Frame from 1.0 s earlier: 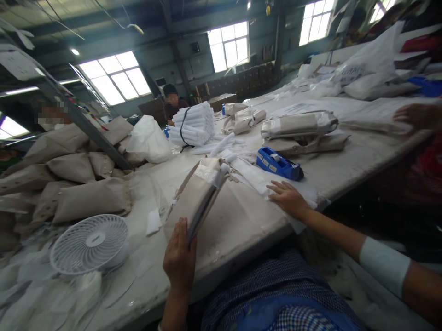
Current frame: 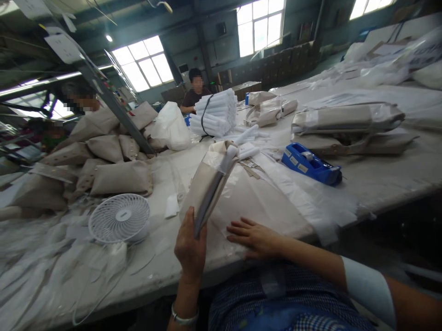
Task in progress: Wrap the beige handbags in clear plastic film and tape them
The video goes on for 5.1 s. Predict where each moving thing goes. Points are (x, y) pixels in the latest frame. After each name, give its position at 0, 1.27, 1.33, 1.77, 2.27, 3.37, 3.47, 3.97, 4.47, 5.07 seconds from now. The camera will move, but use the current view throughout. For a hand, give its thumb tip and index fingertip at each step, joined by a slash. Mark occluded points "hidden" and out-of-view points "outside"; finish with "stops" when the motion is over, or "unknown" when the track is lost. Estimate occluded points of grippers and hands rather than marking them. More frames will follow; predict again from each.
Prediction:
beige handbag with strap: (209, 186) (218, 207) (217, 206) (219, 207) (224, 208) (231, 201) stops
clear plastic film strip: (254, 230) (252, 255) (252, 255) (252, 255) (252, 255) (224, 217) (223, 217) (227, 223) (229, 231) (226, 216)
left hand: (203, 223)/(190, 208) (221, 232)/(226, 222) (221, 232)/(226, 222) (222, 233)/(227, 224) (222, 234)/(227, 225) (218, 237)/(216, 227) (217, 237)/(219, 224) (216, 240)/(223, 222) (212, 241)/(222, 223) (214, 238)/(222, 225)

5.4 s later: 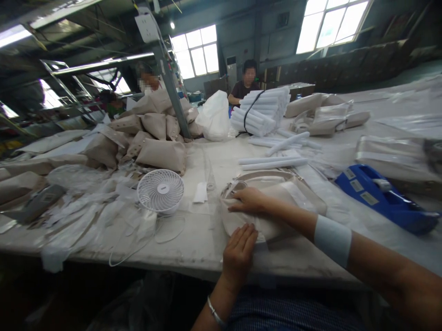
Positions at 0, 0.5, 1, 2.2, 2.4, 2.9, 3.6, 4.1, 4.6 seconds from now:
clear plastic film strip: (253, 221) (252, 222) (255, 225) (256, 227) (255, 228) (256, 235) (259, 243) (260, 241) (254, 227)
left hand: (247, 242)/(259, 232) (247, 242)/(258, 233) (251, 241)/(259, 232) (254, 243)/(261, 232) (254, 246)/(261, 232) (256, 245)/(260, 236) (256, 244)/(262, 236) (256, 245)/(262, 237) (253, 243)/(257, 236)
right hand: (229, 209)/(233, 203) (247, 194)/(252, 196) (270, 246)/(257, 231) (265, 241)/(258, 236) (265, 241)/(256, 236) (285, 267)/(272, 262) (289, 294)/(272, 291) (289, 274)/(272, 272) (251, 216)/(250, 219)

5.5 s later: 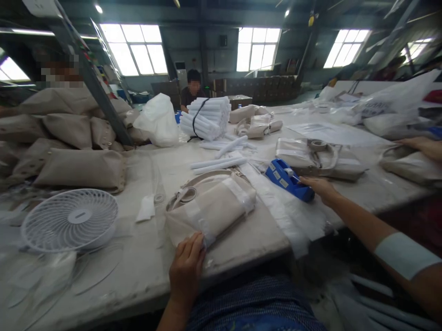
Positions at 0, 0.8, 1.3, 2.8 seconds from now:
piece of clear tape: hidden (313, 197) (260, 220) hidden
left hand: (201, 246)/(204, 233) (202, 246)/(204, 234) (200, 247)/(204, 235) (182, 232)/(165, 221)
right hand: (299, 177)/(300, 182) (313, 199)/(315, 199) (264, 219)/(257, 220) (231, 214)/(233, 230)

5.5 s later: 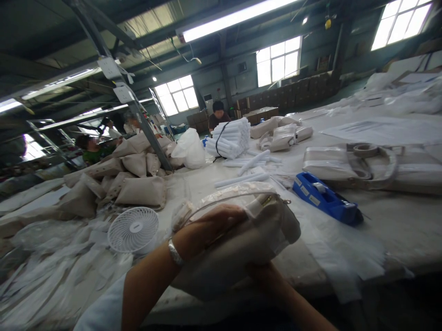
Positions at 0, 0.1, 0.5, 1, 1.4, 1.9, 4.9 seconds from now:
beige handbag with strap: (238, 244) (239, 245) (236, 239) (229, 241) (230, 238) (234, 227) hidden
left hand: (233, 208)/(240, 212) (238, 213)/(247, 221) (245, 203)/(248, 195) (266, 222)/(269, 211) (270, 213)/(267, 193) (239, 226)/(232, 207) (150, 165)/(148, 165)
right hand: (248, 267)/(245, 253) (247, 268)/(245, 253) (248, 260)/(242, 242) (246, 263)/(244, 245) (247, 258)/(243, 244) (248, 252)/(242, 241) unknown

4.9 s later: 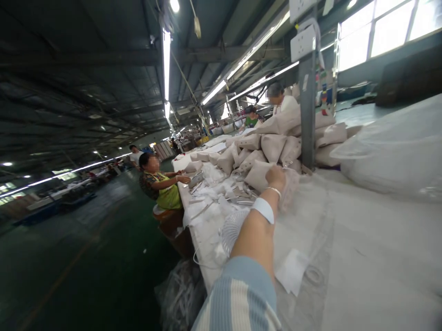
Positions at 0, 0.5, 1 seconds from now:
beige handbag with studs: (269, 181) (391, 176) hidden
left hand: (290, 164)/(287, 162) (307, 123)/(330, 116) unknown

